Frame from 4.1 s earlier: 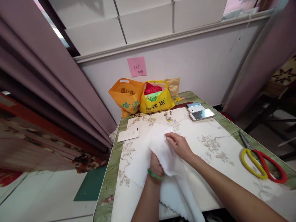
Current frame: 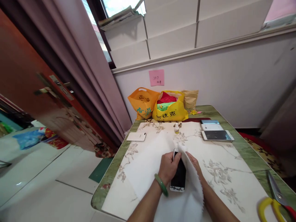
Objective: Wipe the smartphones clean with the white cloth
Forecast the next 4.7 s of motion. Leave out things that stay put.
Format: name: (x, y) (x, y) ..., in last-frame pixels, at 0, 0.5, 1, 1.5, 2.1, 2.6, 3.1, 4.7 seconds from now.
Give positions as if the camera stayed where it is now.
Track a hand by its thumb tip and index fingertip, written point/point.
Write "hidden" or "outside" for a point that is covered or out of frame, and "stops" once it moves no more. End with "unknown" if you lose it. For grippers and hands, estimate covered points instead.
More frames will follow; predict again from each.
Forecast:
white smartphone with black screen: (179, 172) (173, 147) (177, 161) (173, 174) (176, 154) (172, 149) (180, 159) (168, 168)
white cloth: (178, 182) (178, 184) (178, 186) (177, 191) (177, 186) (178, 187) (178, 191) (172, 187)
left hand: (182, 153)/(178, 163) (167, 133)/(168, 141) (176, 164)/(175, 166) (181, 161)/(183, 162) (175, 143)/(174, 150) (170, 143)/(171, 147) (177, 148)/(177, 155) (168, 150)/(175, 149)

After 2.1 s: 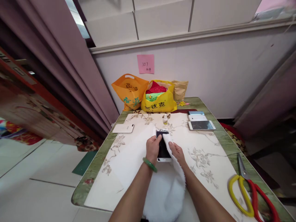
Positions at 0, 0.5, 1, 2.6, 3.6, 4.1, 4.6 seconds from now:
white smartphone with black screen: (163, 146) (159, 141) (166, 151) (155, 160) (153, 148) (157, 146) (152, 145)
white cloth: (163, 176) (163, 177) (164, 180) (157, 177) (157, 174) stops
left hand: (162, 135)/(161, 142) (157, 135)/(158, 140) (164, 140)/(164, 147) (155, 143)/(162, 141) (152, 139)/(149, 136) (164, 154)/(154, 139) (155, 158)/(142, 142)
right hand: (170, 142)/(166, 147) (166, 146)/(163, 147) (168, 144)/(165, 142) (159, 155)/(158, 141) (178, 144)/(175, 142) (178, 142)/(175, 140) (181, 144)/(179, 141)

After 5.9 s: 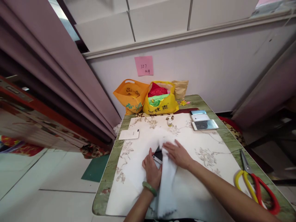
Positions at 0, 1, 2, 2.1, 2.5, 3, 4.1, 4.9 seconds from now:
white smartphone with black screen: (159, 155) (159, 151) (159, 151) (160, 151) (164, 151) hidden (163, 146) (157, 148)
white cloth: (166, 174) (165, 168) (165, 167) (165, 167) (169, 168) (165, 169) (166, 166) (161, 173)
left hand: (161, 162)/(151, 149) (160, 162)/(151, 149) (158, 161)/(158, 157) (159, 162)/(158, 157) (162, 163)/(155, 152) (158, 164)/(158, 157) (163, 156)/(161, 158) (155, 149)/(155, 151)
right hand: (167, 155)/(161, 148) (169, 149)/(166, 143) (170, 149)/(164, 140) (171, 149)/(167, 140) (181, 152)/(178, 144) (164, 161)/(157, 152) (175, 141)/(172, 143) (169, 151)/(168, 154)

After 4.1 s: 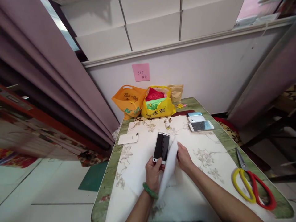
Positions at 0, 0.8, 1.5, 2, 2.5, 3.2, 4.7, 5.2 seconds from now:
white smartphone with black screen: (161, 148) (156, 150) (148, 144) (154, 160) (156, 159) (149, 160) (140, 146) (165, 156)
white cloth: (166, 168) (161, 175) (161, 178) (165, 159) (163, 158) (164, 160) (158, 174) (164, 174)
left hand: (162, 158)/(161, 160) (154, 152)/(154, 154) (151, 146)/(152, 148) (154, 155)/(154, 153) (145, 148)/(158, 149) (147, 154)/(151, 151) (139, 141)/(139, 139) (165, 150)/(165, 150)
right hand: (173, 143)/(170, 145) (167, 152)/(167, 156) (162, 154)/(163, 158) (174, 147)/(170, 147) (161, 161)/(155, 152) (171, 153)/(171, 141) (182, 166)/(185, 172) (195, 148)/(199, 156)

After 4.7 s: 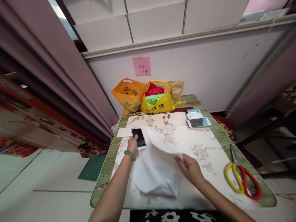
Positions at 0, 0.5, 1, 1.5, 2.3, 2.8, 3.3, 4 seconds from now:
white smartphone with black screen: (139, 139) (162, 149) (155, 137) (158, 140) (163, 144) (158, 149) stops
white cloth: (155, 165) (161, 166) (161, 158) (160, 160) (165, 161) (163, 162) stops
left hand: (138, 134)/(137, 133) (162, 144)/(163, 144) (155, 140)/(154, 136) (151, 153)/(148, 147) (161, 155)/(157, 145) (160, 158)/(153, 148) stops
right hand: (178, 159)/(180, 164) (191, 143)/(194, 150) (171, 141)/(168, 138) (160, 154)/(157, 142) (182, 141)/(181, 140) (162, 140)/(162, 136) (160, 143)/(161, 143) (160, 141)/(161, 142)

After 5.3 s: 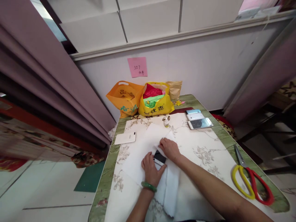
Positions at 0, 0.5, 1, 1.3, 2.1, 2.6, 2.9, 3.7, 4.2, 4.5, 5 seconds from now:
white smartphone with black screen: (160, 155) (161, 149) (159, 150) (162, 152) (157, 150) (160, 153) (161, 156) (164, 153) (158, 153) hidden hidden
white cloth: (166, 171) (166, 166) (166, 167) (167, 168) (165, 167) (165, 172) (165, 170) (167, 167) (166, 167) (160, 166) (159, 168)
left hand: (163, 165)/(155, 156) (159, 161)/(155, 156) (157, 160)/(156, 156) (163, 164)/(155, 156) (153, 162)/(151, 158) (154, 164)/(156, 159) (154, 166)/(158, 158) (158, 166)/(156, 152) (159, 165)/(149, 152) (161, 167)/(151, 153) (158, 169)/(147, 156)
right hand: (160, 145)/(161, 145) (175, 134)/(174, 137) (164, 138)/(164, 139) (172, 135)/(173, 138) (179, 133)/(178, 135) (155, 157)/(151, 152) (166, 142)/(163, 143) (191, 128)/(183, 133) (184, 128)/(174, 131) (163, 141)/(160, 135) (156, 160)/(150, 156)

